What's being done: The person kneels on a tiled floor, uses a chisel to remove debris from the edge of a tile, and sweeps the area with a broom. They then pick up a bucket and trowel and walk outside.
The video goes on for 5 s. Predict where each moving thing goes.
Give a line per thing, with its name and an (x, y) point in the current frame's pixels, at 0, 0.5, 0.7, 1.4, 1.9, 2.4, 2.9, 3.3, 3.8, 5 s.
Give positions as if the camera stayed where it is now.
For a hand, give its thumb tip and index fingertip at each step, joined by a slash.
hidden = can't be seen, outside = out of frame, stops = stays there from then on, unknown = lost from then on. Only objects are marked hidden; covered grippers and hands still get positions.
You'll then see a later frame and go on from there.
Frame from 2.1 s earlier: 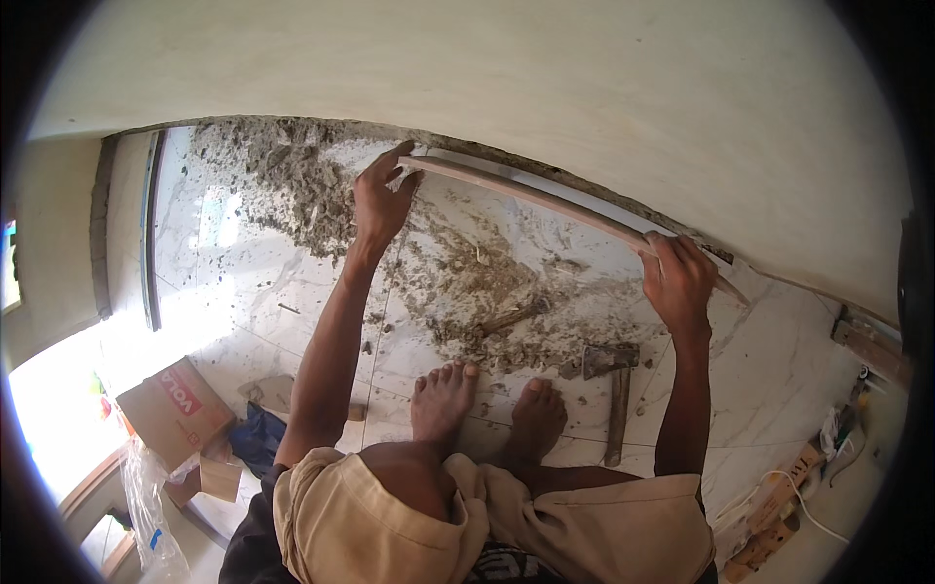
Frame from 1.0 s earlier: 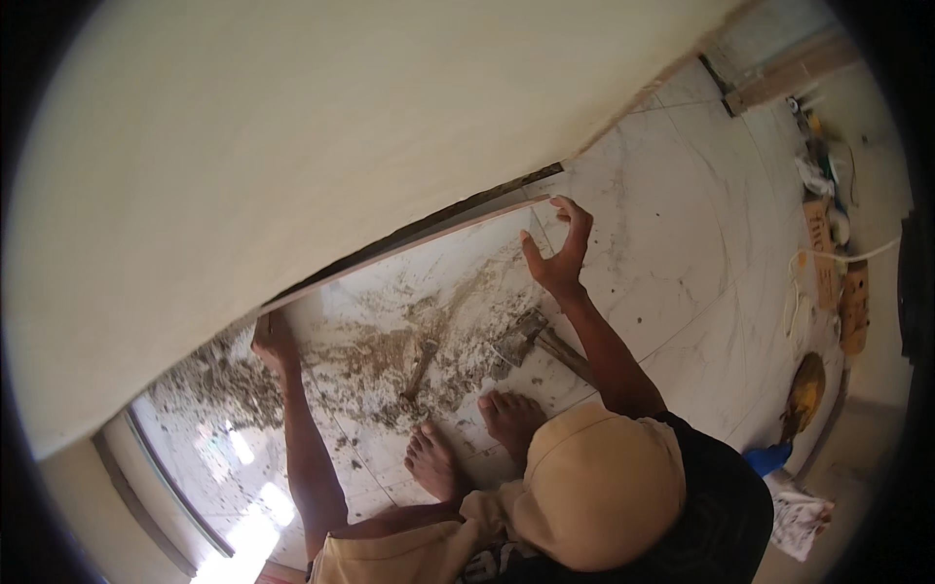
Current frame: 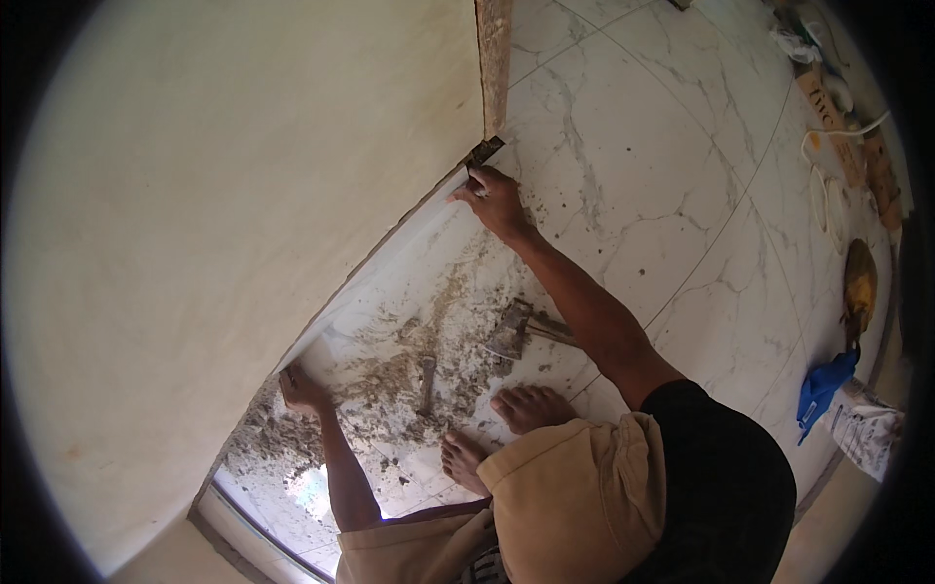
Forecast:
right hand: (454, 192)/(462, 175) (461, 186)/(467, 173) (461, 187)/(470, 179) (455, 188)/(473, 166) (454, 193)/(468, 175) (450, 191)/(466, 179) (452, 193)/(470, 173) (454, 191)/(468, 180) (452, 191)/(466, 180) (467, 177)/(473, 167)

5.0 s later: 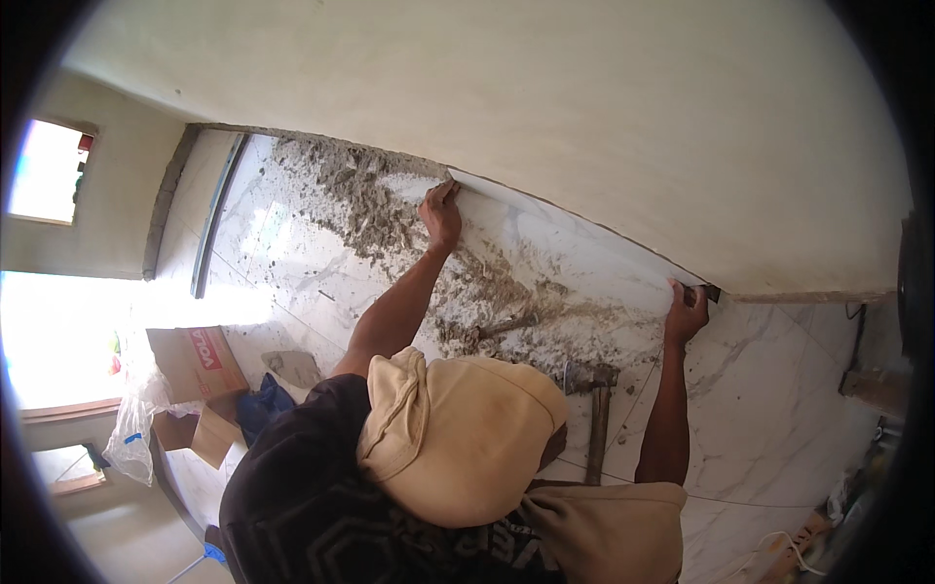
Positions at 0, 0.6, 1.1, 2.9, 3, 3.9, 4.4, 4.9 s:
long white tile strip: (573, 241) (574, 244) (578, 239) (583, 228) (583, 228) (607, 234) (605, 236) (596, 243)
left hand: (453, 189)/(452, 182) (462, 189)/(458, 184) (456, 188)/(450, 179) (452, 183)/(450, 178) (451, 183)/(449, 177) (477, 188)/(473, 183) stops
right hand: (678, 281)/(687, 282) (678, 283)/(686, 286) (668, 281)/(678, 291) (669, 277)/(678, 281) (670, 277)/(678, 281) (692, 286)/(695, 289) (691, 294)/(694, 293) (689, 297)/(698, 295)

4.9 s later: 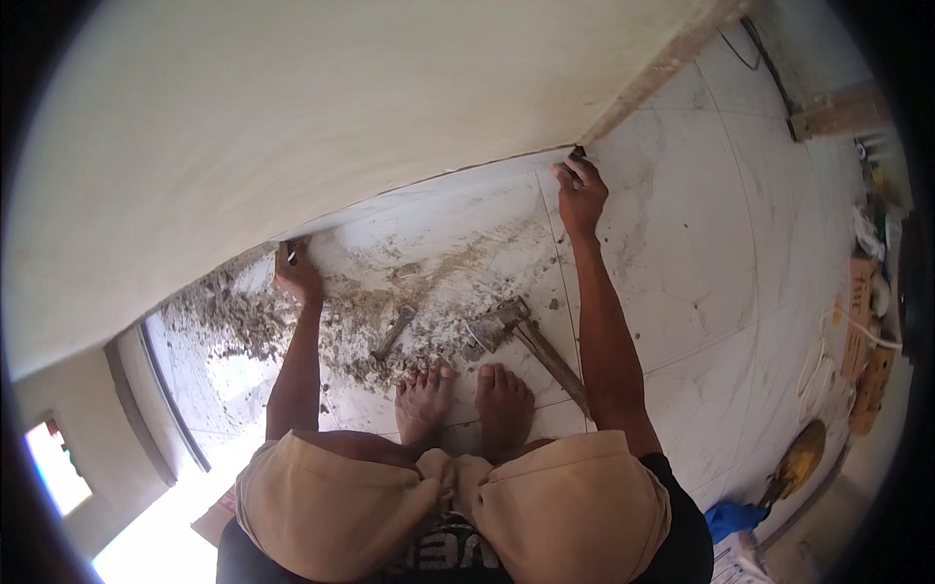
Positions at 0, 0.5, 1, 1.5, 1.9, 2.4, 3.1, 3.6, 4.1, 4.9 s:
long white tile strip: (424, 197) (429, 205) (430, 205) (438, 206) (432, 206) (425, 199) (426, 192) (420, 195) (400, 197) (405, 199)
left hand: (299, 241)/(294, 237) (305, 241)/(296, 237) (315, 250)/(298, 242) (296, 268)/(283, 255) (284, 264)/(273, 259) (314, 234)/(289, 239) (310, 233)/(289, 240) (294, 239)/(285, 241) (280, 247)/(269, 243) (283, 246)/(271, 242)
right hand: (557, 170)/(565, 161) (564, 168)/(573, 162) (562, 169)/(575, 162) (558, 170)/(575, 164) (556, 169)/(572, 164) (551, 172)/(566, 162) (546, 170)/(565, 158) (549, 175)/(553, 161) (535, 177)/(534, 165) (543, 171)/(542, 160)

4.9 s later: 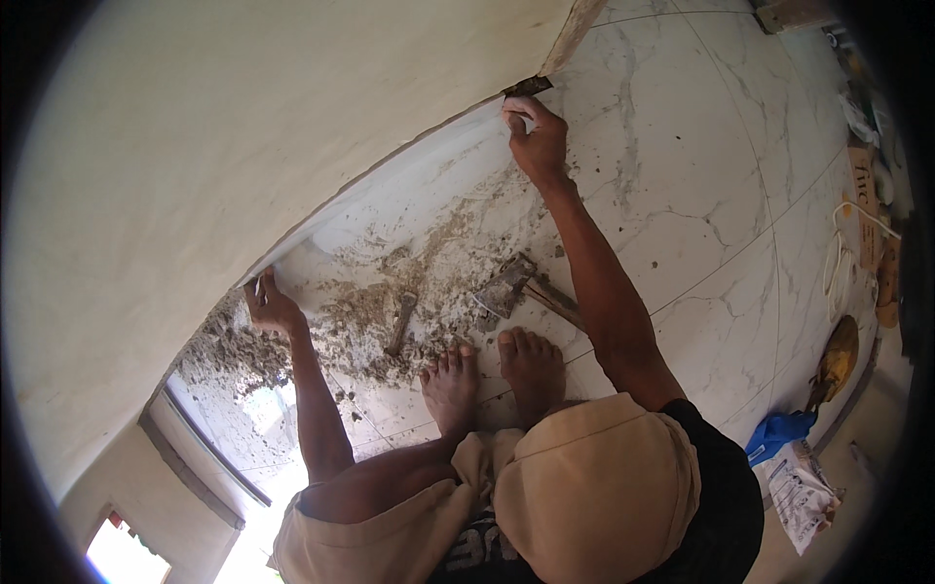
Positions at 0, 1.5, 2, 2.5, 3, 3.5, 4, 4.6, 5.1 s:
right hand: (511, 115)/(506, 104) (489, 119)/(491, 117) (494, 118)/(488, 119) (492, 116)/(490, 118) (491, 115)/(513, 112) (492, 117)/(521, 122) (493, 119)/(516, 125) (492, 118)/(518, 125) (497, 118)/(506, 109)

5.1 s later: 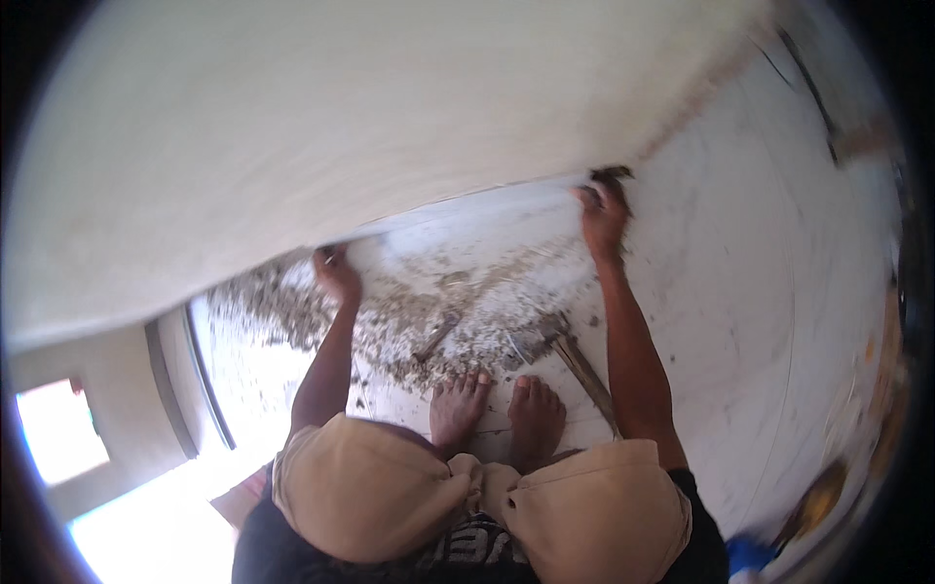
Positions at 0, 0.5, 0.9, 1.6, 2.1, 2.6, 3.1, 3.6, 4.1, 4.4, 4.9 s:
long white tile strip: (460, 216) (440, 223) (431, 225) (411, 235) (581, 272) (670, 279) (569, 290) stops
metal chisel: (438, 337) (438, 337) (438, 337) (438, 337) (438, 337) (438, 337) (443, 325) (432, 335) (419, 346) (411, 353) (339, 384)
wooden-handled hatchet: (568, 355) (568, 355) (568, 355) (568, 355) (568, 355) (568, 355) (562, 360) (602, 355) (612, 366) hidden hidden
left hand: (340, 247)/(331, 248) (343, 256)/(332, 244) (340, 243)/(331, 242) (344, 243)/(338, 257) (493, 261)/(485, 244) (609, 269)/(598, 253) (458, 346)/(449, 320) (540, 337)/(533, 330) (543, 353)/(533, 335) (463, 344)/(450, 329) (376, 372)/(364, 365)
right hand: (579, 189)/(589, 184) (578, 186)/(593, 179) (583, 183)/(598, 179) (597, 191)/(611, 194) (737, 289)/(748, 312) (774, 312)/(774, 336) (599, 355)/(610, 333) (630, 350)/(643, 331) (636, 291)/(647, 270) (635, 251)/(643, 229) (633, 231)/(638, 206)

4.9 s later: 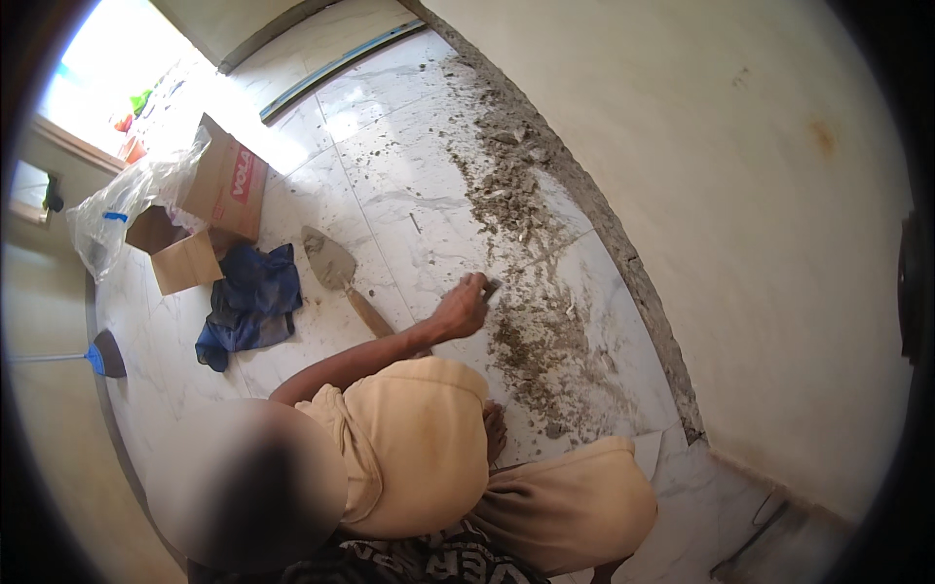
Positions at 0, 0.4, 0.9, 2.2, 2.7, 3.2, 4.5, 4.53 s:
metal chisel: (489, 288) (490, 306) (438, 272) (438, 272) (438, 272) (438, 272) hidden hidden
VOLA cardboard box: (215, 199) (215, 199) (215, 199) (173, 235) stops
clear plastic bag with blue tape: (123, 203) (123, 203) (123, 203) (103, 308) (102, 294) (102, 294) hidden hidden
long blue spirit level: (339, 66) (339, 66) (339, 66) (339, 66) (339, 66) (339, 66) (275, 108) (272, 109)
left hand: (484, 304)/(485, 287) (485, 321)/(482, 312) (471, 286)/(463, 263) (171, 314)/(151, 340) (243, 267)/(230, 245) (289, 166)/(281, 151) (253, 170)/(231, 176) (252, 173)/(229, 180)
right hand: (661, 464)/(675, 459) (631, 462)/(646, 455) (604, 364)/(616, 346) (481, 211)/(487, 195) (488, 149)/(506, 133) (450, 112)/(457, 100) (505, 137)/(539, 146) (487, 129)/(522, 132)

